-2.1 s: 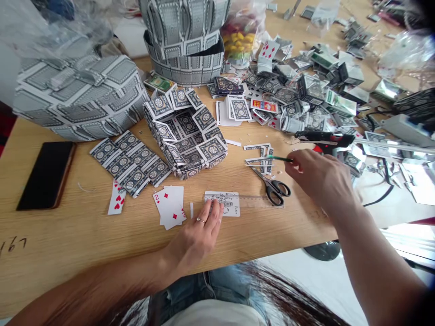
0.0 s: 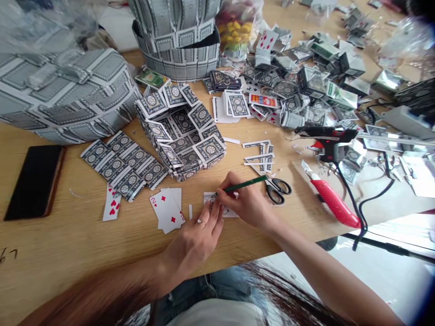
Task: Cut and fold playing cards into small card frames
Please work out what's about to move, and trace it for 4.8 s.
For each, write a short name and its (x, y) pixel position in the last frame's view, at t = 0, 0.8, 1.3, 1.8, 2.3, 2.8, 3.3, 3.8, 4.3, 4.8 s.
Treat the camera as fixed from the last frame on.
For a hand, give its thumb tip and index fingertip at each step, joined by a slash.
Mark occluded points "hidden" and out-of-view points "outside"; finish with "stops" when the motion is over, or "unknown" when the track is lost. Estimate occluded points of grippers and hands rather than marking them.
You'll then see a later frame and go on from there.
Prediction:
green pencil: (243, 185) (242, 185) (290, 165) (249, 124) stops
clear plastic ruler: (212, 198) (216, 200) (249, 208) (243, 199) (265, 206) stops
black-handled scissors: (272, 186) (272, 186) (272, 186) (272, 186) (284, 188) (302, 195) (298, 265) hidden hidden hidden
joker playing card: (221, 205) (221, 205) (223, 205) (222, 204) (223, 204) (229, 208) (229, 211) (154, 154) (161, 170) (165, 172)
left hand: (209, 226)/(220, 209) (207, 226)/(221, 208) (206, 228)/(222, 211) (208, 226)/(220, 217) (212, 223)/(223, 212) (214, 209)/(216, 198) (233, 224)/(224, 203) (179, 181)/(174, 178) (184, 202)/(179, 184) (186, 197)/(177, 198)
right hand: (220, 192)/(224, 194) (224, 193)/(228, 195) (283, 161)/(279, 146) (255, 197)/(258, 194) (286, 190)/(283, 182) (291, 198)/(297, 193) (243, 226)/(266, 201) (209, 250)/(207, 214) (194, 301)/(195, 258) (191, 306)/(193, 262)

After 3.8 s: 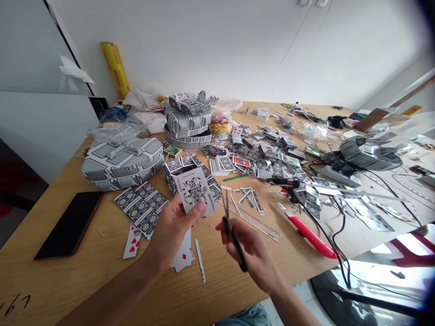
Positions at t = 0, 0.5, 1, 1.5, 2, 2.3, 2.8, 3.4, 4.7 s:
black-handled scissors: (230, 231) (218, 246) (218, 247) (217, 246) (217, 245) (217, 244) (219, 246) (221, 243) (229, 238)
joker playing card: (195, 191) (199, 198) (199, 199) (199, 199) (198, 200) (199, 202) (201, 205) (205, 209) (213, 220)
left hand: (208, 202)/(201, 204) (212, 208)/(205, 207) (211, 209)/(203, 215) (210, 209)/(203, 215) (211, 208)/(202, 214) (214, 211)/(207, 212) (214, 217)/(206, 220) (218, 221)/(209, 224) (228, 237)/(219, 240)
right hand: (223, 241)/(217, 232) (220, 259)/(213, 263) (219, 260)/(212, 266) (217, 257)/(212, 267) (214, 255)/(214, 272) (213, 253)/(215, 272) (215, 254)/(216, 272) (216, 248)/(216, 266) (223, 241)/(217, 262)

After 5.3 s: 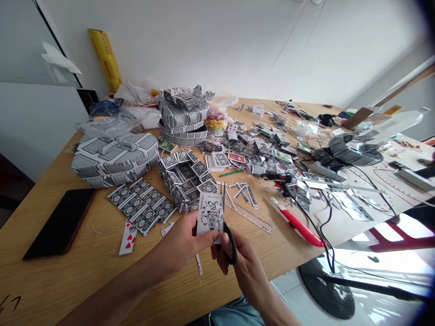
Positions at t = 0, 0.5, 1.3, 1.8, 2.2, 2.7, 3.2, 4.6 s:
black-handled scissors: (226, 228) (228, 224) (254, 205) (256, 199) stops
joker playing card: (211, 215) (213, 220) (174, 254) (181, 254) (192, 244) (219, 233) (214, 239) (209, 245)
two of diamonds card: (167, 232) (167, 232) (167, 232) (171, 241) (179, 245) (206, 232) (196, 229) (185, 219)
left hand: (227, 233)/(217, 232) (230, 237)/(223, 235) (164, 250)/(175, 238) (168, 249)/(174, 230) (182, 245)/(185, 240) (211, 234)/(204, 229) (209, 241)/(199, 230) (192, 223)/(190, 217)
right hand: (221, 232)/(215, 252) (222, 227)/(217, 246) (254, 209)/(256, 202) (264, 197)/(258, 195) (201, 250)/(200, 241) (225, 236)/(228, 241) (226, 168)/(221, 161) (228, 161)/(225, 164)

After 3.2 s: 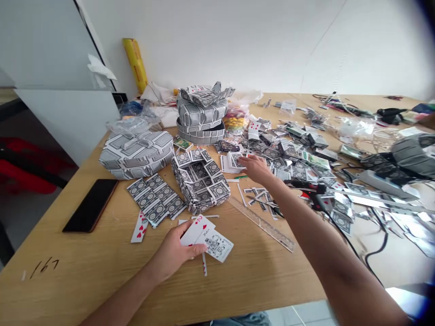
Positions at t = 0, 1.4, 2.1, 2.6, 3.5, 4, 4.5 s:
two of diamonds card: (197, 232) (186, 220) (189, 220) (185, 221) (187, 223) (188, 224) (190, 230)
three of diamonds card: (237, 160) (242, 163) (180, 227) (204, 221) (206, 221) (207, 221) (207, 227)
left hand: (212, 246)/(204, 233) (195, 224)/(195, 217) (203, 232)/(191, 216) (196, 224)/(194, 219) (191, 221)/(196, 219) (192, 222)/(195, 222) (194, 224)/(193, 221)
right hand: (241, 170)/(237, 162) (243, 162)/(240, 165) (205, 224)/(198, 222) (199, 229)/(204, 231) (198, 227)/(204, 228) (199, 228)/(202, 228) (200, 230)/(207, 232)

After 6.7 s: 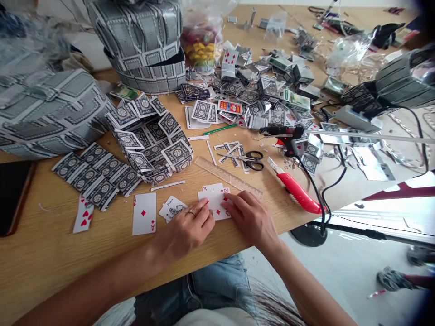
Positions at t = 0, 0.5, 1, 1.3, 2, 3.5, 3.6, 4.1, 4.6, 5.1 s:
left hand: (205, 220)/(213, 214) (211, 214)/(213, 214) (209, 211)/(210, 216) (208, 206)/(206, 210) (206, 205)/(205, 209) (209, 221)/(216, 219) (209, 222)/(217, 218) (207, 223)/(218, 216) (208, 220)/(211, 219) (210, 210)/(210, 214)
right hand: (226, 203)/(224, 196) (232, 218)/(224, 211) (231, 212)/(224, 210) (227, 209)/(223, 207) (221, 203)/(225, 203) (229, 223)/(223, 207) (229, 223)/(223, 209) (232, 226)/(222, 212) (230, 223)/(223, 217) (227, 211)/(225, 215)

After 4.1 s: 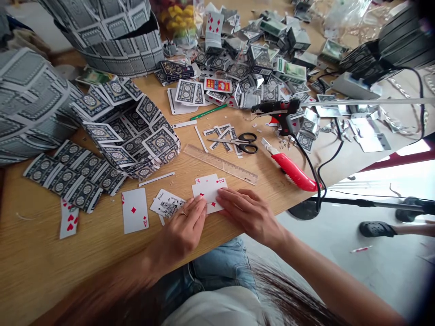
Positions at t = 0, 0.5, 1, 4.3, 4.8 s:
two of diamonds card: (210, 197) (210, 195) (209, 190) (202, 193) (204, 194)
left hand: (200, 213)/(212, 205) (202, 210)/(205, 209) (203, 200)/(203, 204) unknown
right hand: (227, 214)/(215, 200) (224, 211)/(217, 205) (220, 199)/(219, 203) (219, 207)/(209, 196) (216, 206)/(208, 195)

